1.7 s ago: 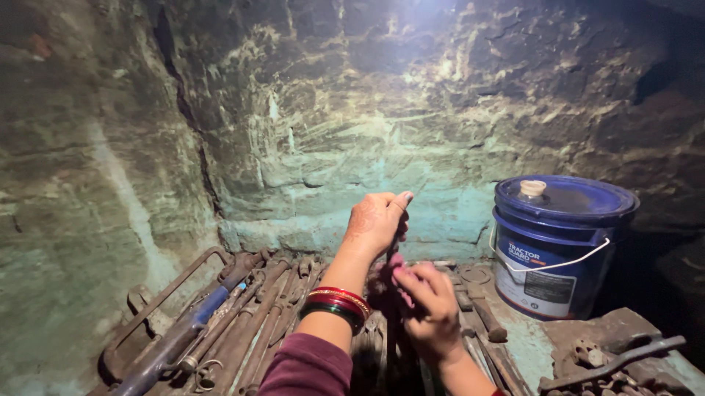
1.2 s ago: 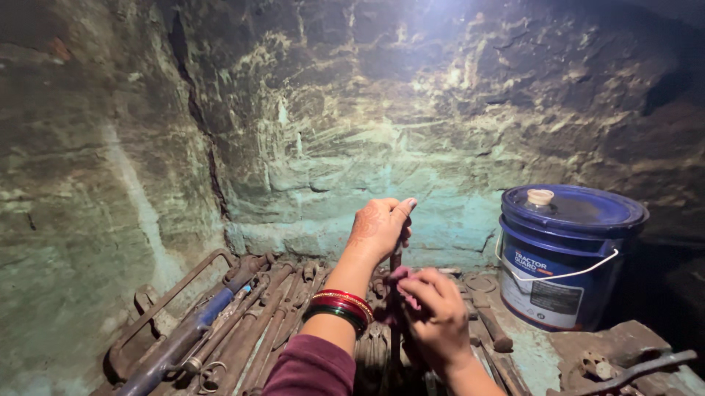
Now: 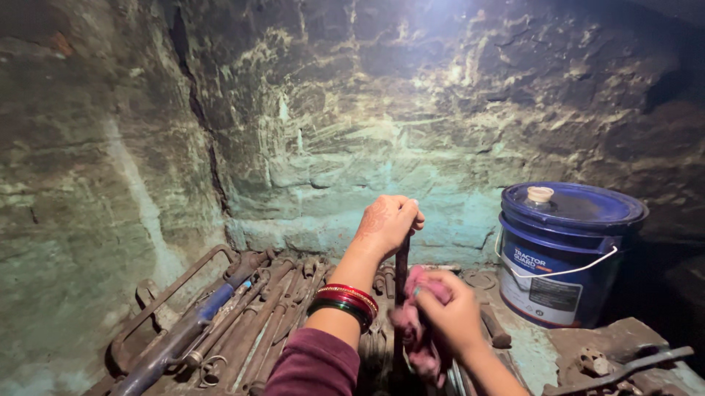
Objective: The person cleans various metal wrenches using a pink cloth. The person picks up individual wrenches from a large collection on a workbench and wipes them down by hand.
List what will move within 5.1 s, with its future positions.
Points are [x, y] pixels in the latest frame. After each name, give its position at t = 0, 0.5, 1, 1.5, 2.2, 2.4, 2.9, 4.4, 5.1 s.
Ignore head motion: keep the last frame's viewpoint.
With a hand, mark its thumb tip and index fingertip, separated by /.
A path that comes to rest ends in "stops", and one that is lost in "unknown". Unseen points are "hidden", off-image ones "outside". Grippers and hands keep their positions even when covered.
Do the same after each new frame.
long offset ring wrench: [401, 280] [407, 281] [403, 282] [396, 293] [394, 288] [392, 286] [391, 319] [405, 318] [405, 279]
pink cloth: [419, 319] [422, 332] [414, 324] [404, 370] [405, 361] [403, 357] [400, 279] [435, 262] [445, 246]
left hand: [414, 202]/[419, 220] [433, 211]/[445, 207] [427, 208]/[432, 201] [414, 207]/[410, 210] [408, 203]/[395, 210] [407, 201]/[394, 215] [396, 193]/[390, 205] [414, 203]/[431, 210] [430, 205]/[448, 210]
right hand: [418, 290]/[417, 278] [418, 306]/[426, 302] [418, 301]/[423, 290] [404, 355]/[411, 346] [409, 353]/[408, 330] [405, 354]/[399, 334] [400, 242]/[400, 228] [426, 221]/[410, 219] [446, 249]/[430, 232]

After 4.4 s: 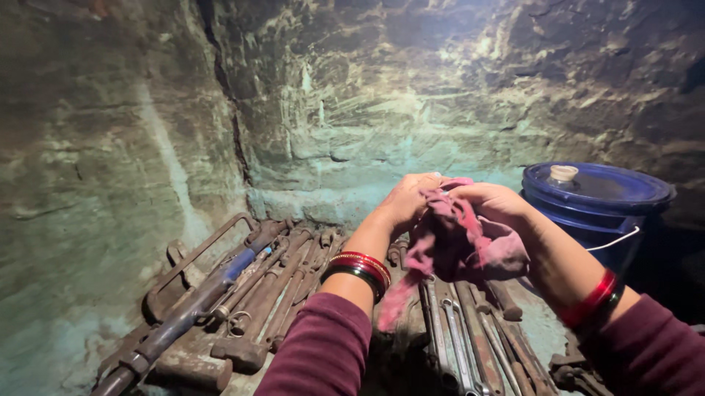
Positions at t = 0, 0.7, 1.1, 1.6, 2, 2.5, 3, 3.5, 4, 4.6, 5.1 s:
long offset ring wrench: [423, 288] [425, 251] [435, 235] [448, 215] [452, 222] [433, 266] [419, 272] [413, 256] [391, 254] [442, 295] [450, 243]
pink cloth: [457, 236] [470, 220] [478, 232] [453, 249] [462, 267] [431, 311] [420, 352] [422, 348] [431, 340] [459, 326] [471, 288]
left hand: [439, 177]/[456, 185] [456, 179]/[473, 186] [460, 178]/[478, 187] [436, 172]/[460, 194] [441, 215]/[439, 211] [461, 191]/[451, 181] [427, 208]/[428, 214] [417, 291]/[425, 294] [399, 268]/[409, 266] [431, 274]/[427, 275] [447, 255]/[453, 247]
right hand: [451, 195]/[433, 193] [470, 223]/[455, 205] [486, 207]/[478, 184] [461, 244]/[453, 218] [457, 252]/[455, 236] [435, 304]/[439, 293] [418, 343]/[437, 339] [417, 347]/[424, 322] [428, 334]/[425, 320] [472, 294]/[453, 289] [492, 259]/[480, 248]

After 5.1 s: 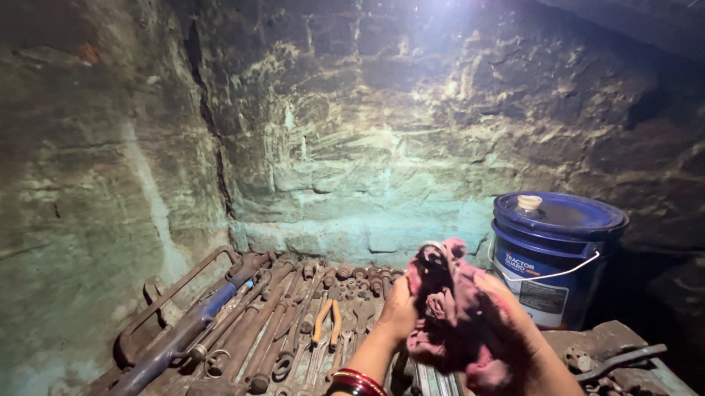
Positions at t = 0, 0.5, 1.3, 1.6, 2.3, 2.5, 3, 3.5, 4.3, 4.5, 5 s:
long offset ring wrench: [427, 270] [395, 257] [387, 245] [389, 239] [406, 244] [410, 246] [407, 246] [404, 247] [418, 300] [413, 307] [407, 289]
pink cloth: [449, 314] [444, 219] [398, 254] [406, 256] [418, 231] [439, 268] [423, 236] [434, 238] [439, 253] [434, 255] [430, 262]
left hand: [425, 282]/[431, 274] [393, 253]/[399, 273] [397, 242]/[413, 236] [406, 244]/[418, 242] [415, 257]/[425, 249] [414, 257]/[418, 261] [418, 251]/[434, 248] [399, 255]/[415, 258] [389, 248]/[395, 239] [429, 201]/[433, 198] [416, 217]/[438, 204]
right hand: [467, 283]/[455, 273] [454, 217]/[455, 191] [393, 248]/[391, 226] [409, 242]/[407, 231] [422, 225]/[415, 207] [430, 230]/[420, 226] [410, 203]/[408, 207] [434, 239]/[435, 220] [430, 247]/[434, 231] [425, 251]/[427, 233] [430, 243]/[426, 227]

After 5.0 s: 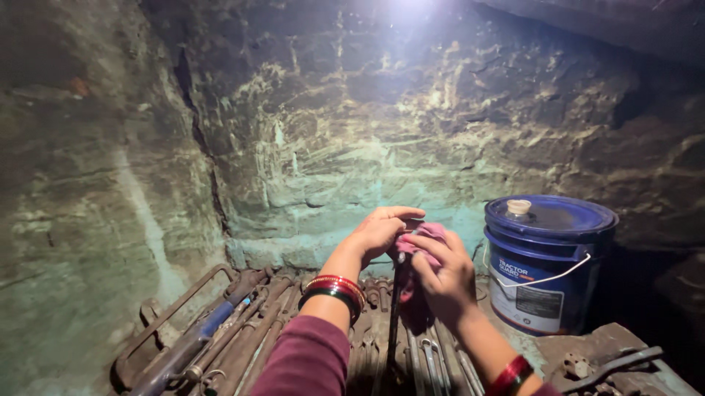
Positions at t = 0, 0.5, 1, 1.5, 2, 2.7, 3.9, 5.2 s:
long offset ring wrench: [394, 303] [394, 310] [402, 298] [401, 287] [398, 286] [399, 270] [403, 281] [405, 309]
pink cloth: [415, 275] [410, 266] [422, 290] [406, 350] [406, 345] [403, 308] [408, 331] [435, 292]
left hand: [402, 228]/[425, 215] [400, 229]/[424, 216] [409, 225]/[427, 216] [406, 221]/[428, 217] [407, 216]/[423, 221] [407, 216]/[424, 219] [414, 221]/[433, 224] [425, 230]/[445, 214]
right hand: [413, 255]/[410, 239] [402, 263]/[401, 245] [422, 274]/[422, 253] [401, 337]/[402, 325] [403, 326]/[406, 307] [402, 299]/[404, 273] [411, 312]/[413, 296] [422, 258]/[420, 248]

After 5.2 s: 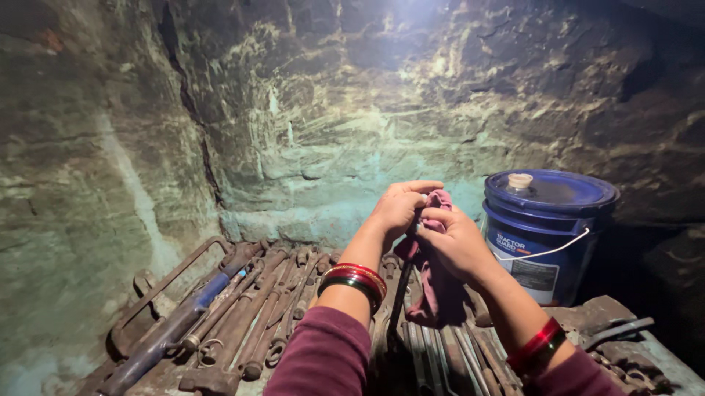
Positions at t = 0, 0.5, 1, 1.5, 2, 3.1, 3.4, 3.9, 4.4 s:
long offset ring wrench: [402, 280] [401, 278] [402, 270] [399, 276] [388, 254] [405, 235] [408, 231] [402, 228] [412, 230]
pink cloth: [433, 264] [426, 224] [424, 215] [417, 259] [423, 236] [416, 237] [417, 259] [412, 271] [421, 278]
left hand: [424, 203]/[445, 187] [420, 199]/[436, 183] [412, 195]/[425, 184] [410, 197]/[424, 187] [372, 186]/[405, 200] [419, 236]/[432, 238] [402, 240]/[405, 240] [412, 242]/[426, 235] [408, 243]/[426, 241]
right hand: [421, 231]/[419, 221] [415, 232]/[410, 212] [414, 225]/[414, 206] [411, 225]/[411, 207] [429, 211]/[429, 196] [407, 183]/[402, 188] [423, 201]/[416, 203] [411, 228]/[419, 222] [421, 231]/[430, 222]

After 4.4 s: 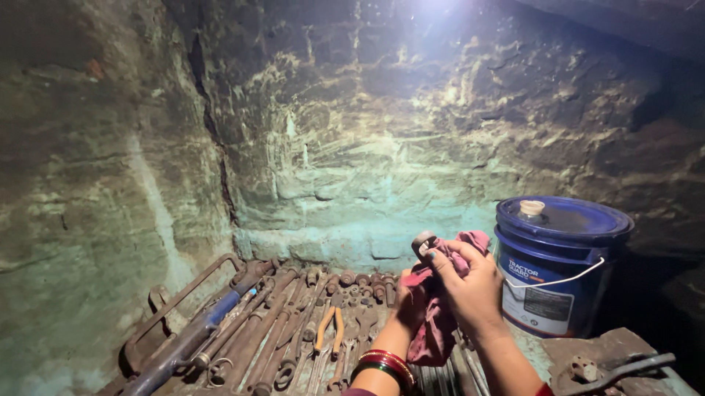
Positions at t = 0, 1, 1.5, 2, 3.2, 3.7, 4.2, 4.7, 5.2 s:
long offset ring wrench: [425, 253] [433, 247] [422, 252] [416, 243] [414, 249] [408, 233] [412, 233] [410, 236] [400, 276]
pink cloth: [435, 303] [434, 293] [426, 302] [420, 292] [431, 286] [413, 290] [413, 291] [416, 298] [411, 299]
left hand: [421, 266]/[439, 265] [430, 267]/[445, 267] [423, 266]/[435, 266] [416, 273]/[426, 273] [410, 270]/[419, 265] [394, 236]/[388, 221] [409, 237]/[405, 223] [416, 232]/[408, 229] [409, 219]/[426, 218]
right hand: [436, 255]/[444, 246] [435, 251]/[441, 241] [426, 260]/[430, 248] [419, 255]/[423, 245] [419, 239]/[410, 229] [410, 234]/[406, 228] [412, 239]/[409, 229] [413, 239]/[409, 230] [410, 255]/[409, 245]

